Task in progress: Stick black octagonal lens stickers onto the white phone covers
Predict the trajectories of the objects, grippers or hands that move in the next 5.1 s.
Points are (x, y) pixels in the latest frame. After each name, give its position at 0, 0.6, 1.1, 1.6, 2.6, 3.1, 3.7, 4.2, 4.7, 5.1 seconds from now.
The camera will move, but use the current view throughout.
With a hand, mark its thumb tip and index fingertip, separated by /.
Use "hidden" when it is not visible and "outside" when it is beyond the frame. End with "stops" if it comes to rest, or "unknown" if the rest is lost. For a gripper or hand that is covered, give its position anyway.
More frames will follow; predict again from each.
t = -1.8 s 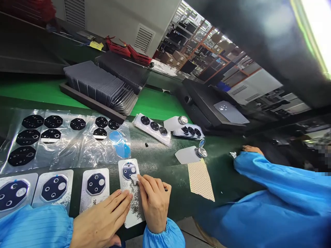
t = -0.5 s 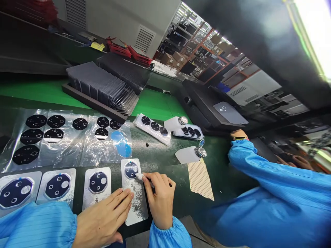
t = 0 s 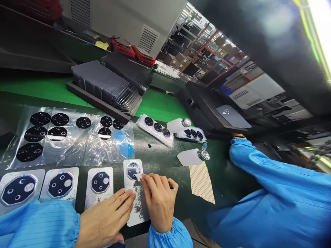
small white wipe on a thin black tool: (139, 177) (143, 179) (139, 178) (143, 178) (147, 175) (148, 177) (148, 177) (142, 159) stops
left hand: (127, 242)/(134, 203) (127, 240)/(133, 204) (128, 240)/(133, 204) (132, 239)/(134, 205) (127, 236)/(130, 205) (128, 231)/(131, 205) (130, 224)/(134, 204) (125, 232)/(135, 207) (128, 228)/(134, 207) (127, 229)/(134, 207)
right hand: (146, 178)/(142, 178) (150, 180)/(147, 181) (146, 179)/(144, 181) (146, 180)/(147, 179) (152, 177)/(151, 176) (153, 179)/(150, 178) (153, 180)/(150, 180) (148, 154)/(144, 163) (147, 152)/(149, 165) (149, 152)/(152, 165)

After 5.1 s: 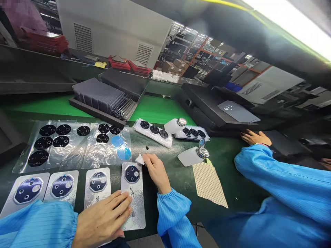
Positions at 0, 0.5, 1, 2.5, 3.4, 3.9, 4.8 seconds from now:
white phone cover with octagonal camera module: (133, 196) (133, 196) (133, 196) (130, 204) (131, 202) (110, 191) (98, 186)
small white wipe on a thin black tool: (140, 159) (138, 160) (141, 159) (138, 166) (144, 167) (142, 148) (129, 156)
left hand: (126, 232)/(133, 209) (126, 232)/(133, 208) (129, 226)/(131, 211) (123, 194)/(130, 163) (123, 191)/(133, 164) (108, 181)/(111, 169) (95, 177)/(99, 166)
right hand: (144, 153)/(149, 166) (142, 154)/(148, 166) (144, 153)/(148, 165) (141, 158)/(148, 172) (147, 159)/(153, 173) (144, 142)/(148, 155) (131, 148)/(133, 159)

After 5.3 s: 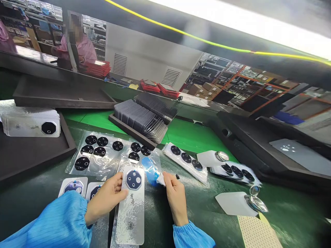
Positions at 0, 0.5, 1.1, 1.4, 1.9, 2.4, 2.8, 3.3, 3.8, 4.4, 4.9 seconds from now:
small white wipe on a thin black tool: (161, 179) (160, 180) (159, 180) (159, 177) (157, 180) (157, 179) (156, 178) (156, 178) (140, 186) stops
right hand: (164, 173)/(165, 184) (163, 173)/(164, 185) (162, 173)/(163, 184) (164, 172)/(157, 173) (158, 174)/(156, 179) (158, 174)/(154, 177) (159, 173)/(155, 171) (160, 174)/(157, 176) (143, 186)/(143, 184) stops

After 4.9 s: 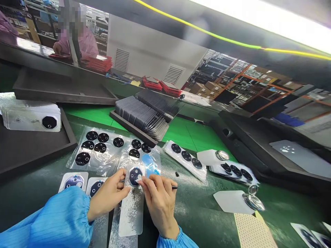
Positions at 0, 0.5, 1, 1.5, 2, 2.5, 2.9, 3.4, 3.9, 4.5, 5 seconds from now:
white phone cover with octagonal camera module: (132, 199) (132, 200) (133, 200) (134, 199) (135, 201) (134, 201) (135, 202) (162, 223) stops
small white wipe on a thin black tool: (139, 180) (139, 180) (154, 175) (150, 175) (142, 180) (138, 181) (162, 181) (258, 198) (260, 201) (162, 200) (161, 199)
left hand: (130, 187)/(131, 178) (131, 186)/(130, 177) (132, 188)/(133, 176) (133, 186)/(132, 180) (135, 187)/(134, 178) (134, 187)/(132, 181) (136, 187)/(134, 173) (159, 218)/(154, 182) unknown
right hand: (142, 180)/(142, 178) (143, 182)/(142, 180) (159, 175)/(153, 172) (153, 177)/(150, 174) (149, 182)/(144, 179) (146, 185)/(142, 181) (175, 185)/(171, 180) (272, 196)/(271, 200) (270, 197)/(272, 204) (167, 203)/(166, 203) (166, 205)/(164, 202)

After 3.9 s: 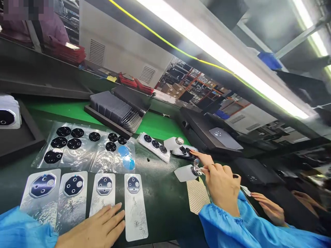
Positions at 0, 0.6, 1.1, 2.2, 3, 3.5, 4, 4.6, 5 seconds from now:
small white wipe on a thin black tool: (200, 170) (135, 183) (134, 183) (108, 191) (107, 190) (107, 191) (108, 189) (104, 185) (103, 184)
right hand: (205, 166)/(206, 170) (139, 185)/(138, 185) (139, 186)/(137, 185) (114, 191)/(112, 192) (112, 191)/(110, 191) (113, 191)/(110, 192) (113, 191)/(111, 191) (109, 184)/(107, 185) (108, 185)/(107, 186)

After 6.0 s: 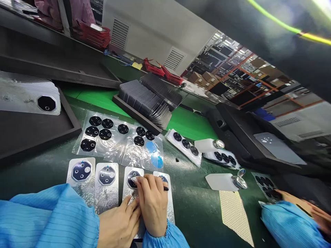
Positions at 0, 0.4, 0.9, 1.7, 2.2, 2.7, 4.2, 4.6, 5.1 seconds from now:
small white wipe on a thin black tool: (134, 178) (133, 179) (112, 183) (109, 181) (109, 182) (109, 177) (101, 176) (82, 178) (80, 179)
left hand: (138, 230)/(142, 213) (138, 228)/(141, 214) (119, 230)/(124, 212) (117, 230)/(121, 211) (117, 230)/(122, 211) (113, 227)/(122, 210) (115, 221)/(122, 207) (91, 221)/(96, 202) (90, 221)/(97, 202)
right hand: (140, 180)/(137, 181) (140, 180)/(137, 182) (120, 185)/(117, 183) (117, 184)/(113, 181) (116, 184)/(113, 182) (116, 178)/(112, 179) (107, 176)/(104, 177) (91, 178)/(86, 179) (88, 181)/(85, 179)

